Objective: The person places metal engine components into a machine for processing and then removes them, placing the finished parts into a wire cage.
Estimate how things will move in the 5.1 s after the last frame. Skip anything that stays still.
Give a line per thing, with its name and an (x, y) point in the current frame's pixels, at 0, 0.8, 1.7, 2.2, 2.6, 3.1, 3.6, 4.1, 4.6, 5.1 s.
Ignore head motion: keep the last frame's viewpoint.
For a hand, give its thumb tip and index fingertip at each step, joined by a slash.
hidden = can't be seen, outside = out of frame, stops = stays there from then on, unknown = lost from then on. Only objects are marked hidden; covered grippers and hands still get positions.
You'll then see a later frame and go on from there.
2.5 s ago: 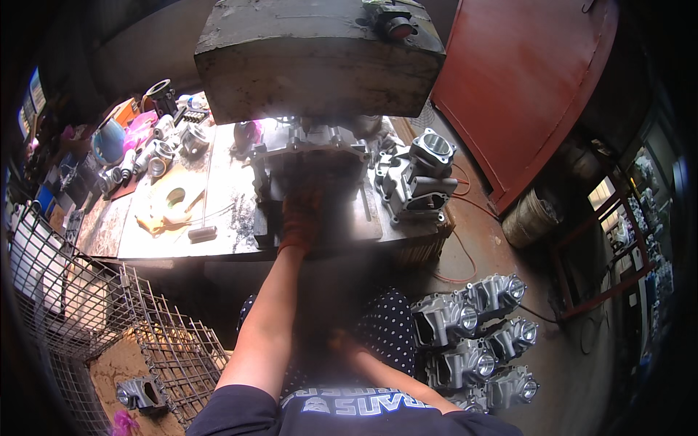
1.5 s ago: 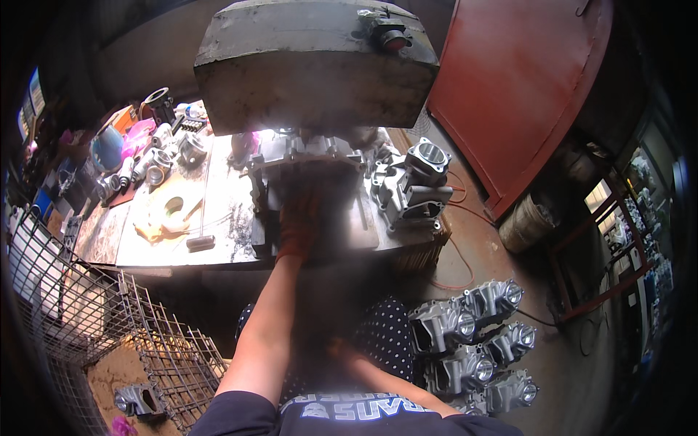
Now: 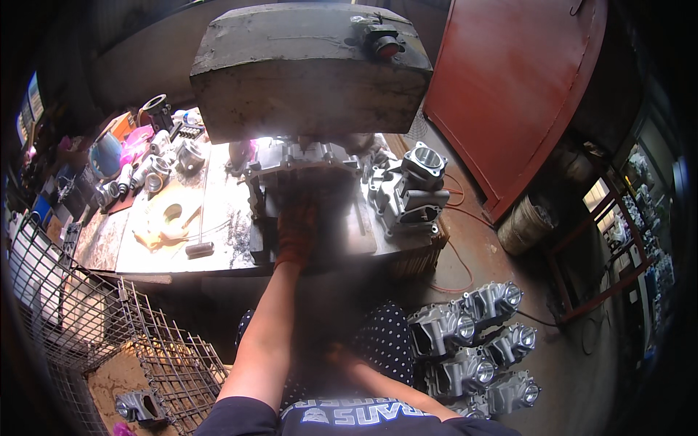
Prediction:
silver cast engine crankcase: (305, 191) (305, 192) (305, 192) (304, 192) (305, 191) (300, 194) (309, 193) (314, 197) (313, 204) (312, 203)
left hand: (312, 215)/(314, 198) (309, 220)/(313, 199) (312, 221)/(313, 201) (315, 222)/(313, 197) (313, 223)/(311, 199) (307, 217)/(308, 195) (305, 220)/(305, 196) (320, 223)/(316, 201) (331, 226)/(320, 205) (331, 216)/(325, 197)
right hand: (322, 357)/(322, 348) (322, 358)/(322, 348) (323, 358)/(323, 348) (323, 356)/(324, 347) (322, 357)/(322, 347) (321, 354)/(323, 347) (448, 228)/(426, 192) outside outside outside

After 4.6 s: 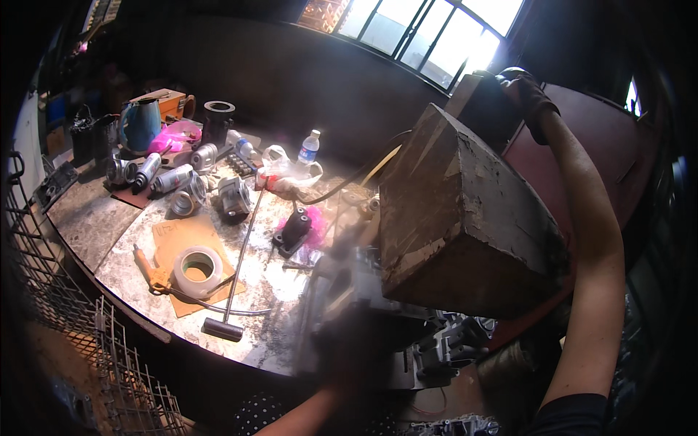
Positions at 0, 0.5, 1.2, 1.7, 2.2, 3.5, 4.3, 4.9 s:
silver cast engine crankcase: (363, 325) (375, 332) (369, 318) (370, 323) (374, 329) (370, 309) (361, 308) (368, 311)
left hand: (375, 352)/(371, 328) (390, 350)/(391, 331) (370, 330)/(370, 312) (374, 338)/(375, 320) (384, 341)/(385, 322) unknown
right hand: (500, 81)/(498, 78) (514, 90)/(511, 89) (337, 433)/(337, 419) outside/(298, 430) outside/(298, 432) (390, 342)/(399, 330) (387, 340)/(389, 331) (397, 337)/(389, 333)

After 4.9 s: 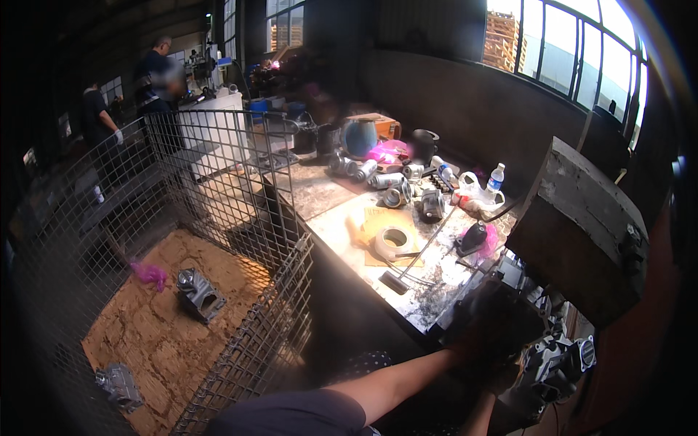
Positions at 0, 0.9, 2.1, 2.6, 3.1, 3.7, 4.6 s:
silver cast engine crankcase: (502, 315) (501, 312) (503, 312) (504, 312) (484, 310) stops
left hand: (492, 332)/(501, 316) (494, 337)/(503, 320) (490, 340)/(501, 324) (497, 340)/(506, 323) (481, 335)/(492, 319) (490, 333)/(494, 322) (483, 328)/(489, 307)
right hand: (513, 348)/(509, 345) (508, 353)/(515, 344) (505, 354)/(516, 345) (505, 355)/(517, 347) (496, 352)/(510, 350) stops

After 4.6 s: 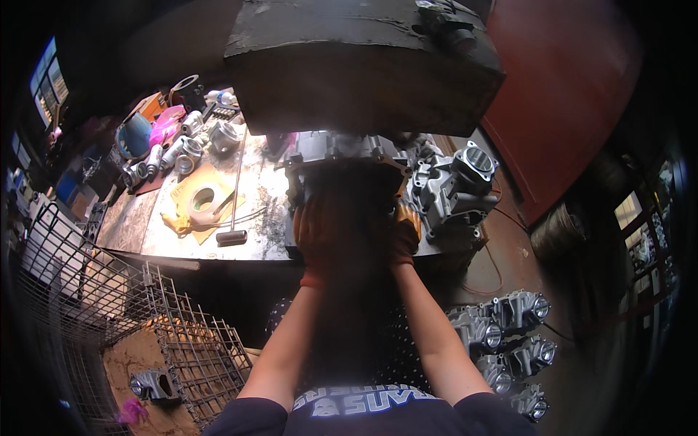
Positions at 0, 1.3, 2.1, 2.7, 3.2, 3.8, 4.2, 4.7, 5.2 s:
silver cast engine crankcase: (347, 187) (489, 389) outside outside hidden hidden hidden hidden hidden
silver cast engine crankcase: (155, 386) (155, 386) (155, 386) (155, 386) (155, 386) (155, 386) (152, 389) (155, 387) (115, 431)
left hand: (343, 214)/(331, 192) (451, 429)/(498, 416) (427, 308)/(450, 304) (386, 288)/(409, 278) (140, 304)/(130, 288) outside (146, 376)/(132, 377) (153, 395)/(130, 388) unknown
right hand: (384, 217)/(403, 210) (584, 350)/(584, 331) outside outside (560, 351)/(567, 338) (179, 397)/(170, 394) (188, 399)/(186, 390) (188, 393)/(190, 390) (162, 391)/(153, 379)

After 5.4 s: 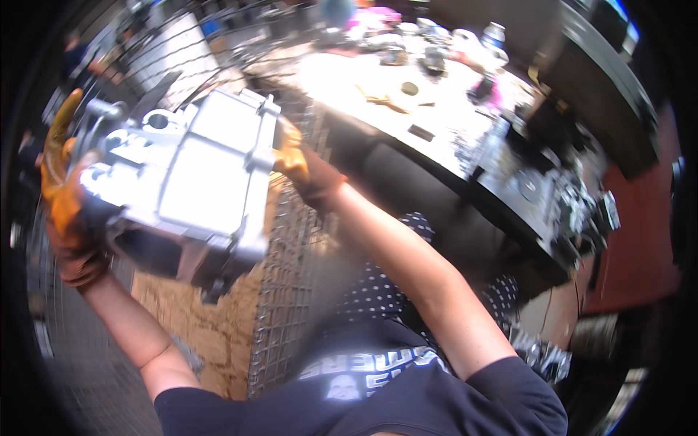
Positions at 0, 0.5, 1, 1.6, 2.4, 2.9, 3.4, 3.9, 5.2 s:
silver cast engine crankcase: (180, 185) (446, 184) (525, 171) (517, 165) (521, 168) (525, 163) (533, 158) (528, 158) (530, 166)
left hand: (112, 155)/(103, 100) (470, 138)/(470, 83) (505, 129)/(514, 132) (499, 128)/(505, 123) (508, 134)/(511, 127) (510, 131)/(509, 120) (481, 164)/(470, 132) (482, 172)/(476, 145) (520, 181)/(528, 167)
right hand: (267, 168)/(262, 137) (492, 227)/(494, 214) (564, 205)/(564, 195) (558, 187)/(565, 184) (554, 188)/(562, 186) (649, 163)/(661, 157) (621, 165)/(635, 169) (535, 201)/(547, 199) (483, 252)/(487, 247)

